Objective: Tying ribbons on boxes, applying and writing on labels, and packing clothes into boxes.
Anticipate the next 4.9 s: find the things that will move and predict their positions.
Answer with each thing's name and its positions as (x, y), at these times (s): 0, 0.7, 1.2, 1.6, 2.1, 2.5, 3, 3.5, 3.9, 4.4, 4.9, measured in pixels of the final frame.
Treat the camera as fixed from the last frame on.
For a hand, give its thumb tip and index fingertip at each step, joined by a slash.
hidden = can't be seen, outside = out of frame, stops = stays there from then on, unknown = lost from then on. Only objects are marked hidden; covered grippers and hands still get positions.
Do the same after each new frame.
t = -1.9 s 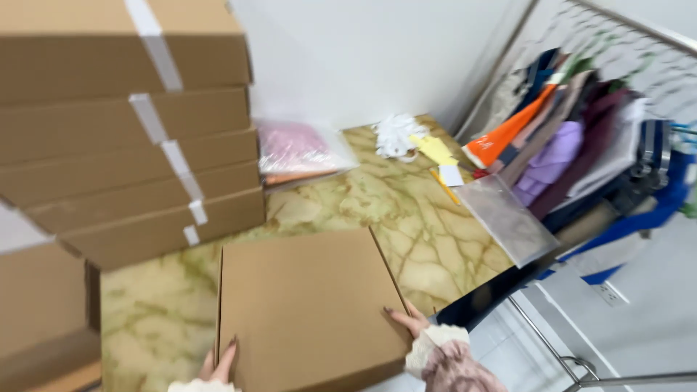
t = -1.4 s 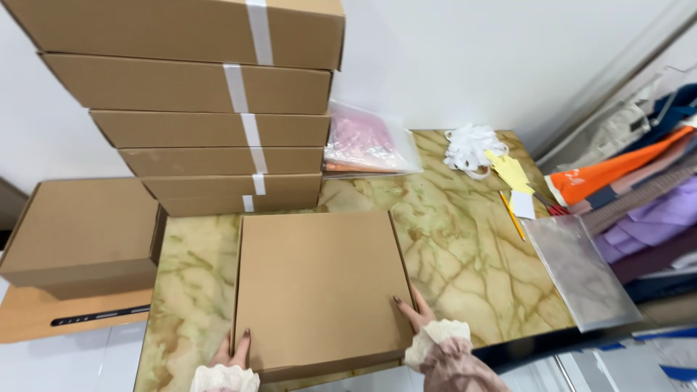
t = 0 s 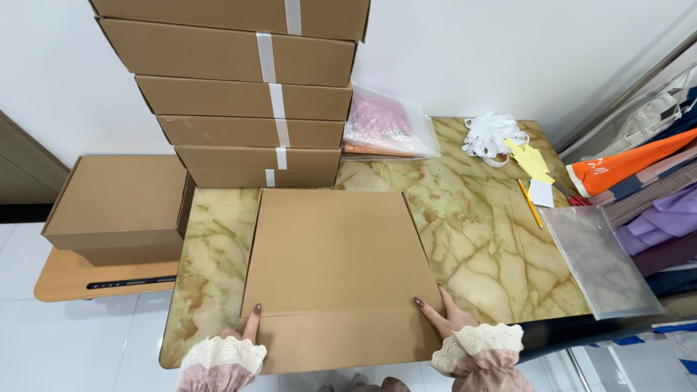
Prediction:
brown cardboard mailer box: (338, 274) (346, 260) (348, 214) (341, 203) (302, 193) (284, 192) (274, 199) (262, 186) stops
pink garment in clear plastic bag: (387, 122) (387, 122) (387, 122) (387, 122) (387, 122) (387, 122) (387, 122) (387, 122) (387, 122) (387, 122) (442, 78)
left hand: (257, 314)/(243, 333) (242, 256)/(228, 257) (260, 188)/(250, 171) (251, 173)/(248, 180) (193, 149)/(184, 163) (172, 146)/(164, 155) (161, 156)/(151, 166) (176, 147)/(100, 113) (390, 219)/(395, 207) (379, 182)/(373, 184) (346, 145)/(343, 166)
right hand: (420, 299)/(436, 284) (508, 233)/(498, 205) (423, 188)/(484, 151) (414, 186)/(465, 154) (373, 188)/(409, 152) (364, 186)/(374, 168) (370, 186)/(374, 192) (374, 196)/(375, 188) (438, 211)/(434, 213) (455, 179)/(454, 181) (440, 159)/(436, 172)

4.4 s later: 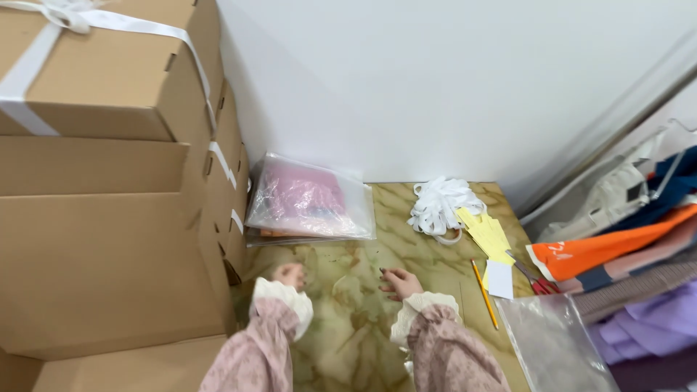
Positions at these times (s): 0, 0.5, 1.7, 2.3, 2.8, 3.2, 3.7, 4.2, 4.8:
brown cardboard mailer box: (109, 289) (109, 289) (109, 289) (109, 289) (109, 289) (109, 289) (109, 289) (109, 289) (126, 331)
pink garment in clear plastic bag: (308, 199) (317, 191) (366, 283) (364, 291) (385, 367) outside outside outside outside
left hand: (303, 268)/(297, 268) (262, 226)/(262, 246) (316, 338)/(302, 348) (317, 318)/(299, 326) (327, 377)/(331, 379) outside outside outside outside
right hand: (381, 273)/(383, 272) (375, 238)/(375, 249) (440, 303)/(442, 306) (408, 284)/(410, 287) (439, 349)/(436, 347) outside outside outside/(234, 383) (188, 320)/(233, 293)

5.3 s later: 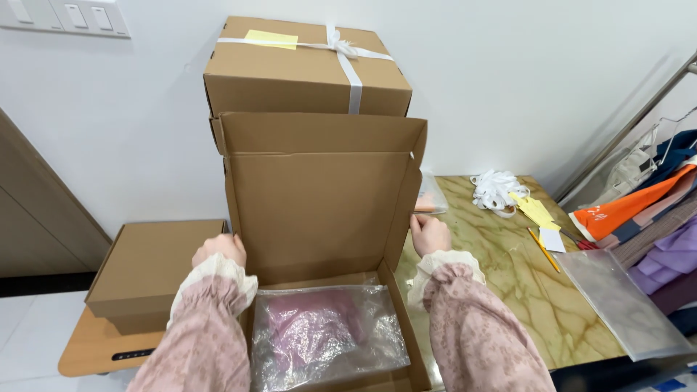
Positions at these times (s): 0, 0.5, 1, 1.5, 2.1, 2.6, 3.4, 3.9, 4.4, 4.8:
brown cardboard mailer box: (325, 261) (330, 331) (338, 355) (329, 349) (332, 350) (333, 355) (353, 293) (349, 280) (348, 281) (341, 277)
left hand: (237, 240)/(235, 252) (246, 336)/(225, 343) outside outside outside/(233, 387) (249, 388)/(219, 368) (236, 293)/(234, 310) (237, 273)/(224, 296) (252, 275)/(234, 238) (237, 262)/(239, 247)
right hand: (412, 219)/(410, 228) (431, 283)/(442, 256) (478, 385)/(458, 341) outside/(445, 363) (408, 368)/(421, 339) (440, 344)/(440, 322) (462, 269)/(457, 278) (455, 253)/(466, 272) (448, 256)/(445, 226) (444, 252)/(432, 239)

